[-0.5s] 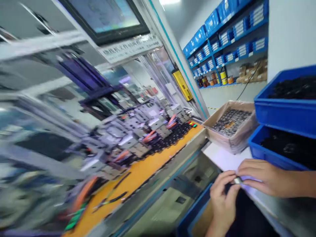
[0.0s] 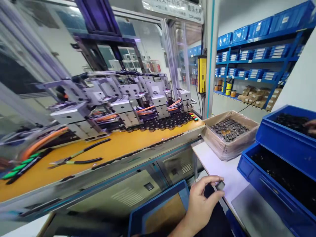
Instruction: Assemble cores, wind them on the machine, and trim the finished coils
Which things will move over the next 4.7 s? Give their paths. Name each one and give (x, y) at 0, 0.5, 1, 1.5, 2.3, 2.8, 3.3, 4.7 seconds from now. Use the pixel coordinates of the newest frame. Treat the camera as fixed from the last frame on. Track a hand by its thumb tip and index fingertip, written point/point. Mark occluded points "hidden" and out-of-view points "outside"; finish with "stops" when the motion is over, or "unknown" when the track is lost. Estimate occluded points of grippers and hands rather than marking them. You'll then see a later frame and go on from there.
metal stator core: (220, 186) (217, 184) (216, 185) (233, 187) (229, 187) (242, 186) (238, 188) (236, 180)
black plastic end cap: hidden hidden (245, 159) (240, 187) (233, 191) (236, 188) (240, 184) (235, 176)
left hand: (223, 192)/(219, 181) (223, 192)/(219, 180) (222, 190)/(219, 177) (240, 197)/(234, 181) (231, 195)/(223, 181) unknown

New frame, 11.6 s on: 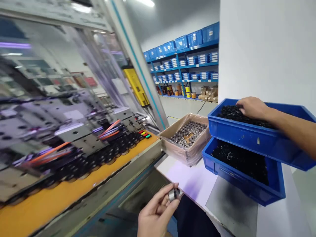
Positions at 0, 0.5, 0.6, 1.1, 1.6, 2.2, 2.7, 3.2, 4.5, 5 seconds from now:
metal stator core: (173, 195) (186, 194) (186, 194) (189, 195) (190, 197) (194, 197) (194, 197) (195, 192) hidden hidden
black plastic end cap: hidden (188, 193) (189, 192) (193, 193) (194, 196) (194, 191) (193, 192) (194, 189) hidden hidden
left hand: (177, 197)/(173, 185) (195, 201)/(187, 186) (196, 201)/(187, 185) (198, 202)/(191, 185) (198, 206)/(191, 188) (202, 200)/(192, 187) (201, 202)/(194, 190) (197, 199)/(192, 185) (100, 167)/(98, 168) (192, 137)/(190, 134)

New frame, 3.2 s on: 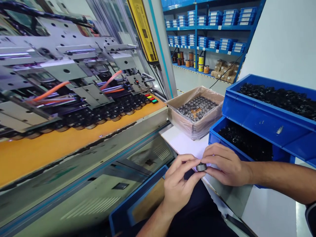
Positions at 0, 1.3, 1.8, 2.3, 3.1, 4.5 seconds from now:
metal stator core: hidden hidden hidden hidden (165, 173) (190, 177)
black plastic end cap: hidden hidden hidden hidden (203, 136) (194, 177)
left hand: (202, 173)/(199, 160) (102, 122)/(100, 123) (199, 113)/(198, 109) (197, 110)/(195, 108) (173, 177)/(169, 165) (199, 185)/(193, 166)

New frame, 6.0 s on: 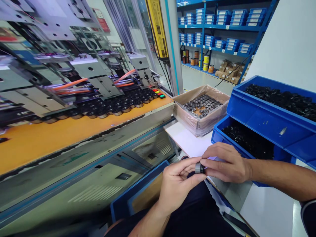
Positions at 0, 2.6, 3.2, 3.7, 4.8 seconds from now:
metal stator core: (198, 169) (177, 163) (196, 170) (198, 175) (200, 172)
black plastic end cap: hidden hidden (201, 168) (203, 175) (199, 167)
left hand: (207, 176)/(202, 158) (185, 171)/(179, 156) (205, 177)/(200, 159) (207, 186)/(202, 165) (205, 178)/(201, 163)

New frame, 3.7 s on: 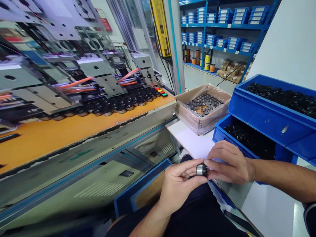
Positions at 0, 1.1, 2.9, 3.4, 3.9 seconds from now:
black plastic end cap: (205, 170) (201, 163) hidden hidden hidden
left hand: (209, 180)/(204, 161) (208, 173)/(203, 159) (117, 101)/(115, 98) (203, 115)/(201, 113) unknown
right hand: (207, 176)/(205, 166) (209, 168)/(204, 166) unknown

